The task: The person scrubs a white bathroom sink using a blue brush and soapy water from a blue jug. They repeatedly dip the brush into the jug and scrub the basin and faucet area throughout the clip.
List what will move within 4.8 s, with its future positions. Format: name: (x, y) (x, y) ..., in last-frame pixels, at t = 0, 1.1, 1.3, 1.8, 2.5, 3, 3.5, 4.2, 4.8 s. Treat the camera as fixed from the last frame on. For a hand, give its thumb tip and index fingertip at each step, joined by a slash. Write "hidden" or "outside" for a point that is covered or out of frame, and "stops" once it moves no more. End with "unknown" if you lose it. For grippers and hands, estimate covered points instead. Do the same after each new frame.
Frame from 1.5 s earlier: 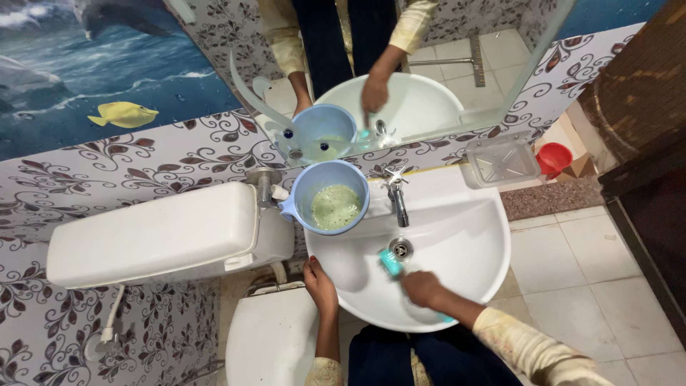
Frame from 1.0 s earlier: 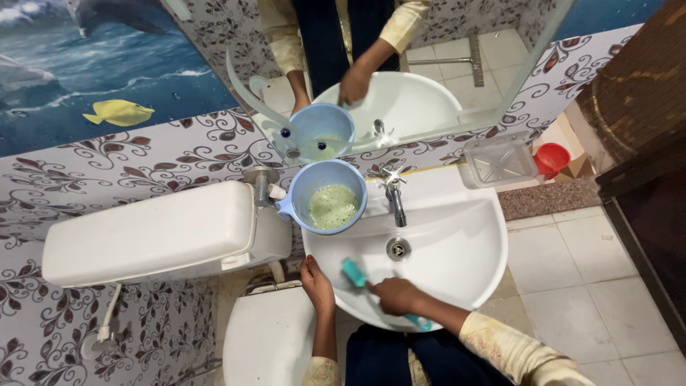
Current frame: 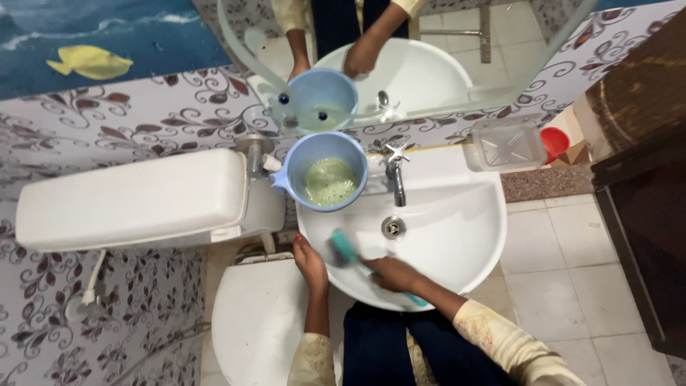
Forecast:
turquoise scrub brush: (373, 271) (401, 263) (418, 261) (403, 263) (419, 269) (419, 261) (430, 251) (413, 241) (419, 235)
left hand: (301, 238)/(304, 232) (303, 238)/(313, 232) (314, 232)/(299, 226) (408, 255)/(392, 241) (419, 277)/(430, 258) (422, 263)/(431, 247) (434, 252)/(442, 233) (417, 246)/(422, 218) (430, 233)/(430, 215)
right hand: (375, 277)/(357, 254) (401, 265)/(388, 241) (416, 264)/(411, 248) (416, 256)/(407, 259) (463, 223)/(480, 203) (484, 223)/(494, 205) (493, 223)/(498, 206) (494, 223)/(495, 207) (491, 224)/(492, 209)

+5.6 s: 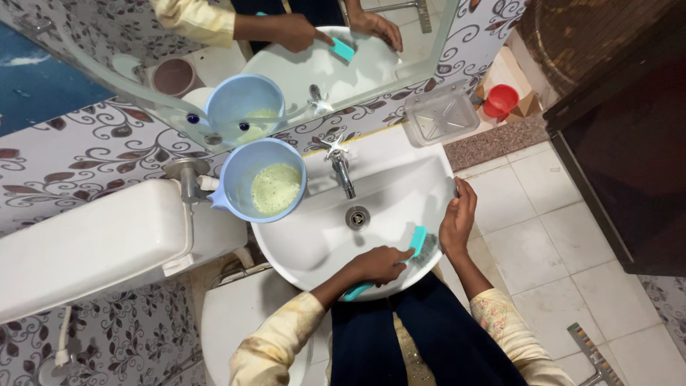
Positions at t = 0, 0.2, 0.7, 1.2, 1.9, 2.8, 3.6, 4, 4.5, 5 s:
turquoise scrub brush: (390, 267) (377, 253) (378, 232) (379, 233) (393, 256) (330, 229) (352, 238) (353, 235) (377, 240) (381, 241)
left hand: (398, 266)/(410, 249) (385, 253)/(391, 234) (382, 236)/(386, 214) (388, 233)/(391, 208) (400, 257)/(415, 240) (340, 231)/(340, 231) (364, 241)/(366, 216) (357, 235)/(371, 218) (384, 241)/(394, 222) (389, 240)/(401, 222)

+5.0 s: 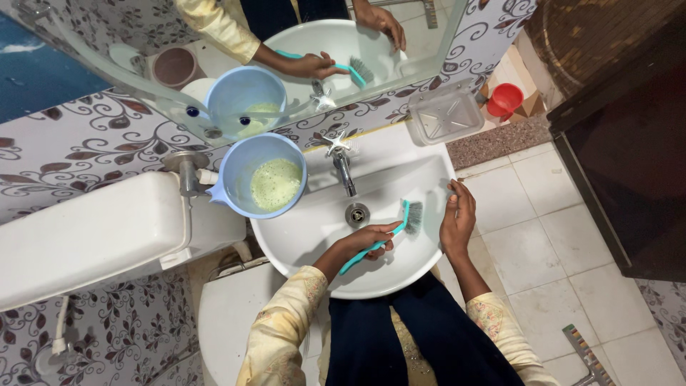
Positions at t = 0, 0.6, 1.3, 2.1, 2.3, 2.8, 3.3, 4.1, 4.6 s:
turquoise scrub brush: (382, 241) (372, 255) (379, 259) (356, 247) (379, 249) (375, 240) (359, 259) (364, 249) (320, 179)
left hand: (390, 240)/(402, 223) (378, 259)/(393, 242) (387, 261)/(404, 245) (360, 250)/(374, 237) (384, 250)/(389, 232) (362, 222)/(376, 227) (285, 245)/(262, 237) (268, 250)/(259, 238) (308, 229)/(280, 213)
right hand: (452, 196)/(452, 182) (452, 195)/(451, 182) (452, 196)/(449, 182) (443, 198)/(448, 183) (411, 209)/(419, 191) (370, 252)/(382, 230) (369, 269)/(355, 254) (368, 255)/(355, 238) (354, 194)/(325, 171)

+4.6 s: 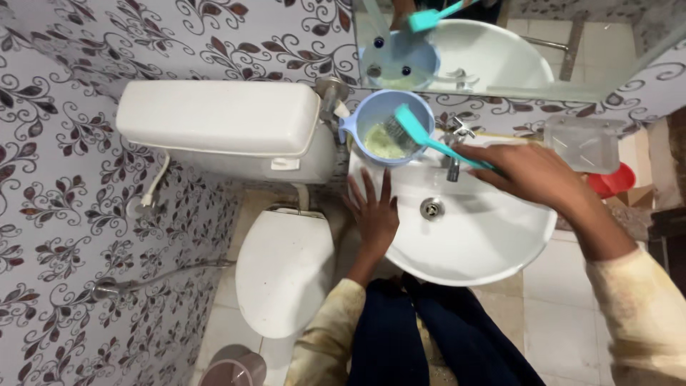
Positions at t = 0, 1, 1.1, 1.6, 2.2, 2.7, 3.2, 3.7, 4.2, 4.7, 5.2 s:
turquoise scrub brush: (450, 152) (413, 131) (406, 130) (446, 149) (399, 247) (391, 236) (386, 232) (439, 232) (486, 253) (495, 239) (456, 245)
left hand: (395, 201)/(384, 174) (396, 201)/(385, 169) (395, 201)/(384, 170) (376, 201)/(358, 178) (351, 207)/(342, 194) stops
right hand: (477, 175)/(458, 147) (406, 130)/(409, 131) (406, 134)/(412, 135) (474, 162)/(453, 142) (407, 261)/(398, 238) (405, 257)/(389, 225) (391, 246)/(386, 219) (439, 238)/(432, 225) (493, 258)/(467, 252) (498, 242)/(482, 231) (454, 248)/(448, 233)

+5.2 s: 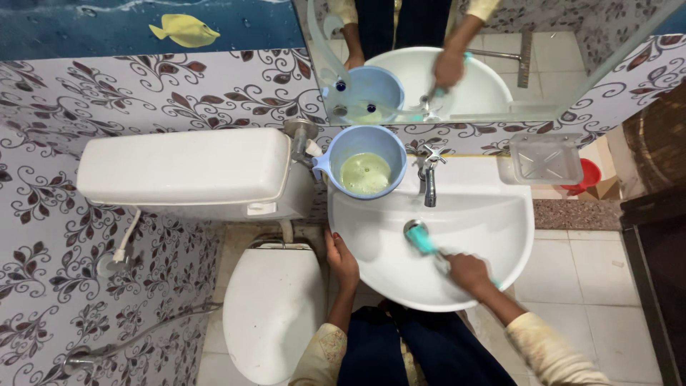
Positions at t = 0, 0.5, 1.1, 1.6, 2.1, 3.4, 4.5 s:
turquoise scrub brush: (448, 258) (399, 272) (398, 271) (412, 263) (437, 256) (404, 280) (452, 250)
right hand: (447, 262)/(439, 247) (408, 284)/(393, 262) (407, 283)/(395, 262) (409, 267)/(403, 250) (442, 260)/(430, 239) (404, 281)/(390, 265) (448, 251)/(437, 247)

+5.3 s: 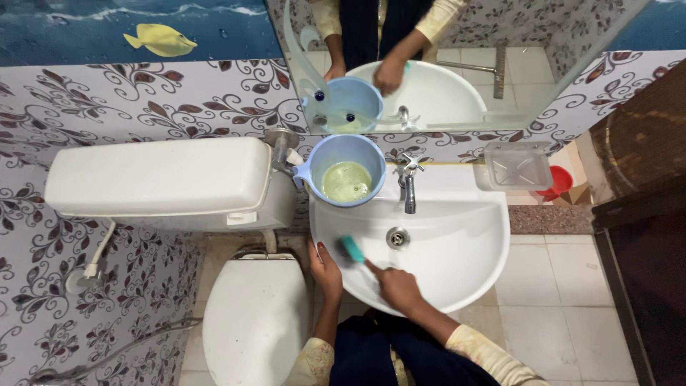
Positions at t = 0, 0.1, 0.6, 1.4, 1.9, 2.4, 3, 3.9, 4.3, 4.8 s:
turquoise scrub brush: (379, 274) (371, 271) (465, 244) (468, 265) (476, 265) (454, 265) (452, 261) (425, 267) (454, 259) (404, 280)
right hand: (389, 281)/(370, 258) (378, 276)/(358, 252) (466, 249)/(450, 235) (460, 270)/(457, 268) (464, 271)/(461, 268) (441, 270)/(439, 264) (442, 262)/(435, 254) (412, 269)/(414, 262) (449, 261)/(445, 259) (402, 284)/(388, 267)

